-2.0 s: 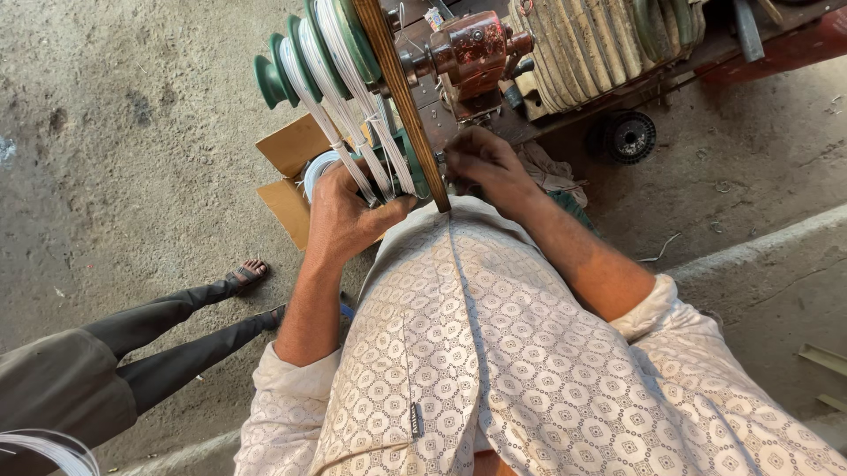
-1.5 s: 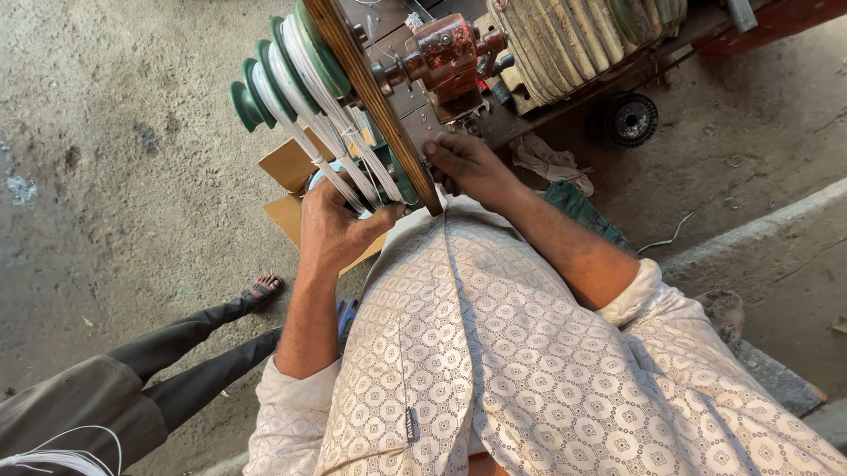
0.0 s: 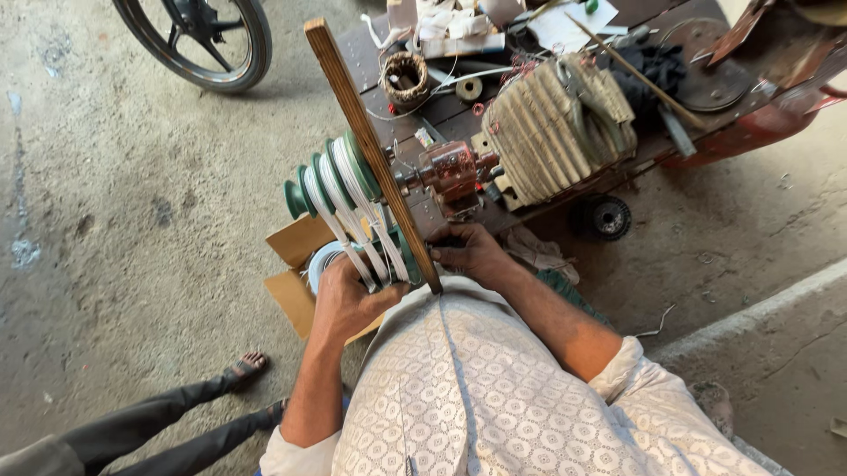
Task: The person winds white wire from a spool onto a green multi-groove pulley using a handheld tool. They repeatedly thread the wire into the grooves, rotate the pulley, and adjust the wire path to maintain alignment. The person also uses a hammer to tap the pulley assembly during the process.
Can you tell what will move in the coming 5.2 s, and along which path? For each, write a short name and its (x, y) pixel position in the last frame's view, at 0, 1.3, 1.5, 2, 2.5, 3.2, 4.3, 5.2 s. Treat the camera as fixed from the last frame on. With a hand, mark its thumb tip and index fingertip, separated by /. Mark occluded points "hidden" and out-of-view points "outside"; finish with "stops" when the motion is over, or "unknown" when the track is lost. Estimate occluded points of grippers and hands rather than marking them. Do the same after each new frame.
white wire coil bundle: (352, 218) (351, 210) (359, 211) (382, 196) (400, 180) (431, 164) (405, 174) (418, 170)
large green stepped pulley: (335, 178) (333, 174) (339, 177) (366, 166) (388, 156) (411, 145) (378, 169) (379, 172)
small green grooved former: (394, 258) (392, 249) (391, 249) (393, 244) (399, 232) (404, 209) (393, 219) (396, 224)
slotted wooden bar: (375, 156) (392, 189) (403, 194) (424, 168) (444, 124) (471, 96) (417, 100) (388, 126)
left hand: (400, 290)/(394, 267) (404, 285)/(397, 263) (412, 284)/(400, 258) (363, 239)/(368, 229) (375, 223)/(371, 216) (400, 207)/(393, 182) (381, 216)/(388, 195) (382, 218)/(395, 189)
right hand: (433, 254)/(427, 243) (479, 207)/(470, 202) (483, 200)/(474, 194) (500, 229)/(501, 224) (426, 263)/(436, 227) (428, 262)/(431, 226) (428, 244)/(412, 228) (434, 238)/(425, 222)

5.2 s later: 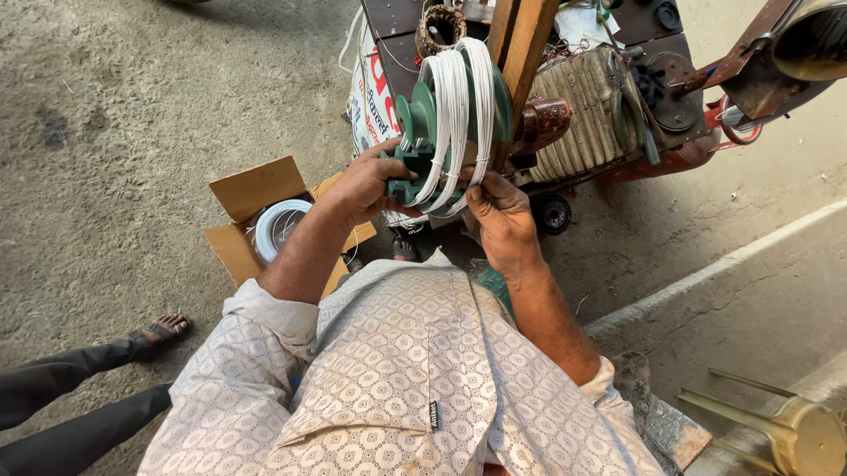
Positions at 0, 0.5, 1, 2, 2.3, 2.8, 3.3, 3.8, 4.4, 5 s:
white wire coil bundle: (459, 126) (473, 111) (439, 109) (388, 119) (388, 139) (440, 182) (439, 185) (426, 188) (402, 188) (404, 166)
small green grooved former: (417, 178) (426, 168) (414, 161) (395, 178) (386, 188) (408, 219) (419, 225) (419, 231) (430, 236) (430, 213)
slotted wooden bar: (521, 59) (541, 47) (518, 49) (525, 101) stops
left hand: (408, 170)/(418, 143) (415, 159)/(424, 125) (403, 159)/(406, 123) (385, 173)/(391, 141) (378, 193)/(376, 158) (402, 225)/(395, 190) (413, 227)/(408, 189) (416, 227)/(413, 191) (411, 227)/(411, 196) (417, 200)/(416, 170)
right hand: (473, 195)/(467, 178) (480, 187)/(474, 165) (461, 183)/(452, 164) (445, 202)/(433, 163) (437, 214)/(426, 169) (433, 216)/(423, 198) (463, 194)/(427, 192) (464, 206)/(421, 191) (437, 199)/(408, 180) (433, 178)/(420, 179)

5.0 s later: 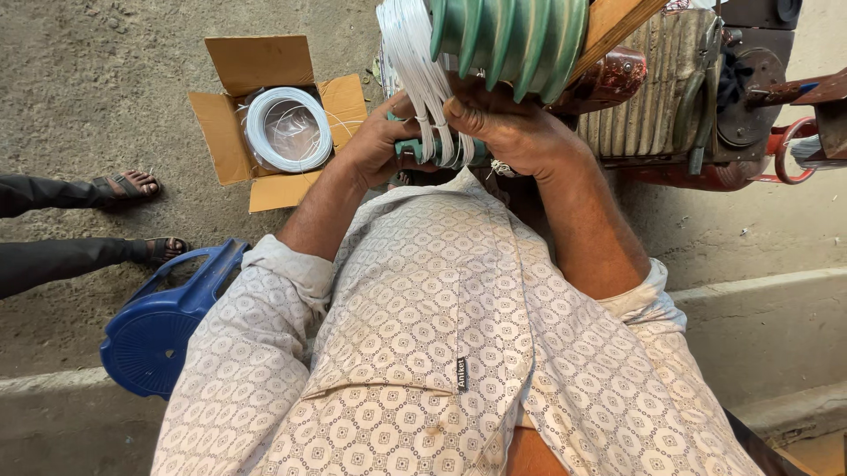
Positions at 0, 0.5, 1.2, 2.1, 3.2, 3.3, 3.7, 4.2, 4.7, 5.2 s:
white wire coil bundle: (423, 82) (444, 82) (426, 76) (409, 71) (364, 78) (353, 79) (338, 82) (355, 93) (356, 98) (338, 93)
large green stepped pulley: (510, 37) (510, 37) (510, 37) (510, 37) (497, 12) (492, 6) (484, 9) (464, 9) (467, 16) (421, 10)
small green grooved former: (437, 148) (446, 136) (446, 146) (433, 146) (425, 118) (417, 113) (404, 114) (404, 116) (408, 129) (376, 108)
slotted wooden bar: (611, 29) (611, 29) (611, 29) (611, 29) (575, 73) (569, 71) (571, 52) (545, 52) (558, 11) outside
left hand: (426, 128)/(436, 93) (442, 121)/(446, 90) (438, 110)/(442, 98) (432, 118)/(430, 97) (427, 123)/(422, 104) (420, 123)/(413, 104) (406, 114)/(395, 103) (395, 114)/(391, 115) (405, 113)/(397, 110) (380, 101)/(381, 84)
right hand: (450, 106)/(436, 104) (467, 88)/(450, 101) (464, 94)/(429, 102) (453, 111)/(419, 91) (500, 180)/(500, 155) (486, 184)/(488, 152) (465, 136)/(469, 119) (471, 139)/(474, 124) (465, 146)/(480, 121) (630, 135)/(635, 138)

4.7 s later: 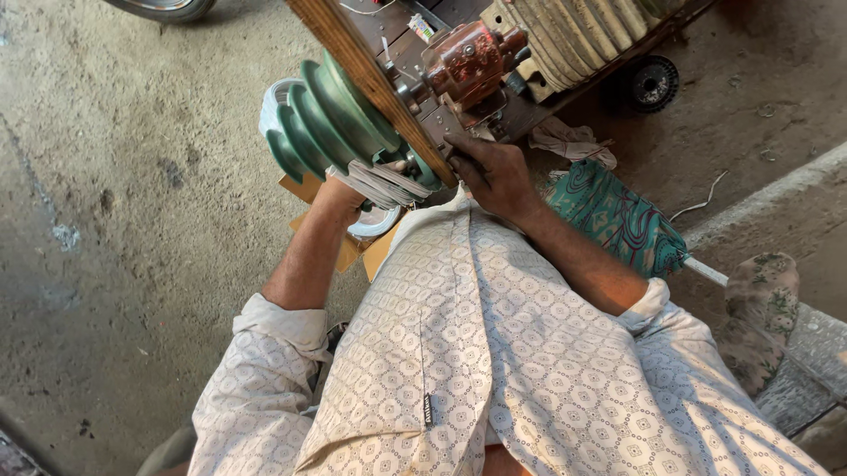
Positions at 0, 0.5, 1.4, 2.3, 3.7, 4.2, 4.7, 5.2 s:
white wire coil bundle: (360, 178) (350, 181) (354, 188) (363, 180) (374, 186) (380, 182) stops
large green stepped pulley: (331, 122) (306, 129) (297, 123) (314, 114) (328, 116) (335, 106) (335, 99) (335, 99)
small green grooved former: (413, 172) (394, 171) (393, 170) (398, 165) (405, 174) stops
slotted wooden bar: (368, 82) (317, 55) (337, 78) (368, 86) (380, 91) (403, 106) stops
left hand: (400, 164)/(397, 163) (381, 165)/(378, 150) (380, 168)/(378, 167) (395, 164)/(391, 166) (405, 175)/(400, 179) stops
right hand: (454, 163)/(449, 137) (617, 32)/(627, 29) (495, 111)/(491, 105) (448, 159)/(448, 147) (516, 104)/(521, 100) (467, 163)/(461, 155) (464, 157)/(458, 141) (458, 152)/(457, 145)

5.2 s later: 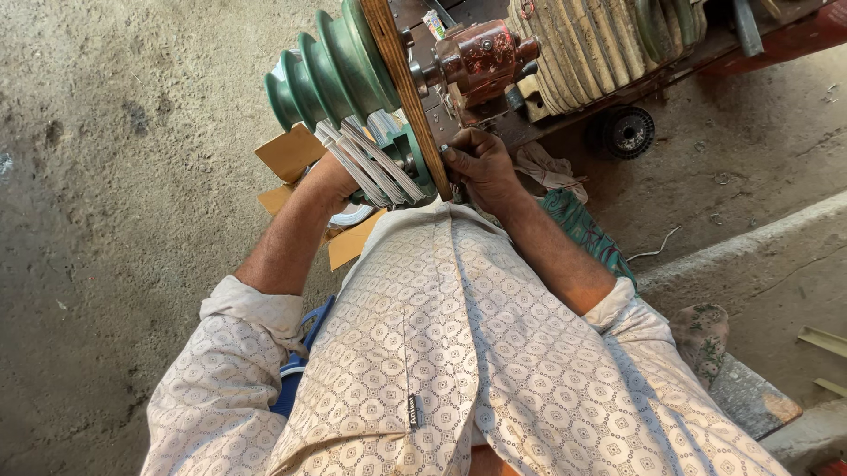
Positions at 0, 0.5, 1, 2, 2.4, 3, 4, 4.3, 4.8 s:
white wire coil bundle: (365, 163) (367, 165) (367, 164) (409, 128) (403, 120) (410, 147) (210, 245) (332, 253) (366, 238)
large green stepped pulley: (333, 71) (333, 71) (333, 71) (410, 52) (428, 54) (432, 60) (402, 71) (402, 71) (361, 76)
small green grooved former: (402, 159) (402, 159) (402, 157) (322, 180) (268, 196) (259, 182) (259, 182) (259, 182) (378, 147)
slotted wooden bar: (405, 93) (405, 93) (405, 93) outside outside outside outside outside (425, 33)
left hand: (390, 158)/(385, 163) (389, 161)/(387, 164) (392, 158)/(390, 163) (428, 141)/(435, 143) (403, 108)/(397, 78) (393, 104)/(397, 90) (179, 174)/(221, 146) (375, 226)/(377, 171) (417, 192)/(391, 137)
right hand: (449, 151)/(449, 144) (480, 139)/(464, 156) (450, 154)/(445, 145) (380, 159)/(394, 107) (403, 151)/(412, 109) (394, 151)/(408, 107) (389, 264)/(368, 222) (467, 165)/(466, 153) (505, 152)/(502, 153)

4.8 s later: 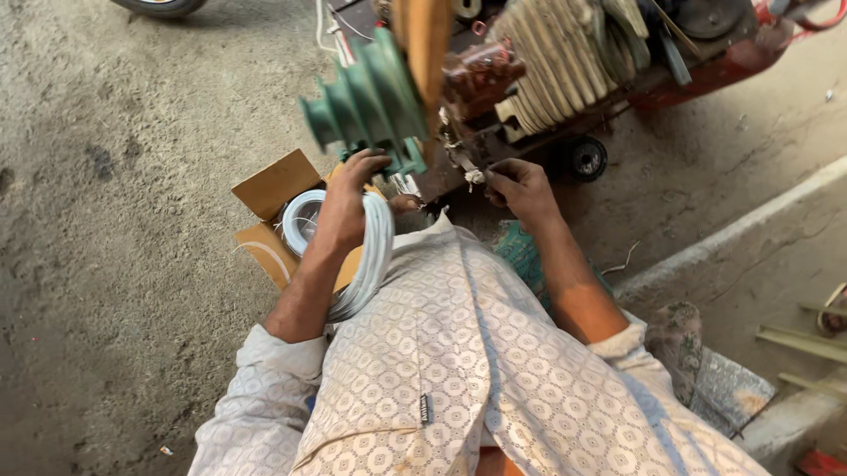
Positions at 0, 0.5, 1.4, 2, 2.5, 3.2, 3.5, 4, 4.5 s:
white wire coil bundle: (364, 258) (369, 268) (386, 274) (398, 270) (398, 265) (406, 260) (408, 260) (408, 264) (414, 263)
large green stepped pulley: (364, 98) (337, 92) (348, 91) (356, 90) stops
small green grooved former: (390, 156) (405, 167) (410, 165) (409, 167) (424, 179) (421, 186) stops
slotted wooden bar: (423, 59) (400, 98) (411, 106) (428, 128) stops
steel wrench: hidden hidden (476, 129) (507, 179) (465, 195) (457, 134) (441, 123) (512, 153) (482, 201)
left hand: (412, 209)/(384, 160) (404, 218)/(381, 188) (411, 216)/(390, 184) (400, 217)/(392, 181) (390, 216)/(393, 173) (396, 210)/(397, 172) (400, 206)/(397, 172) (403, 214)/(400, 177) (407, 212)/(406, 173)
right hand: (487, 172)/(484, 174) (463, 147)/(472, 123) (467, 132)/(474, 136) (530, 204)/(526, 197) (486, 239)/(485, 224) (458, 143)/(453, 144) (412, 151)/(430, 134) (486, 152)/(482, 151) (466, 194)/(465, 185)

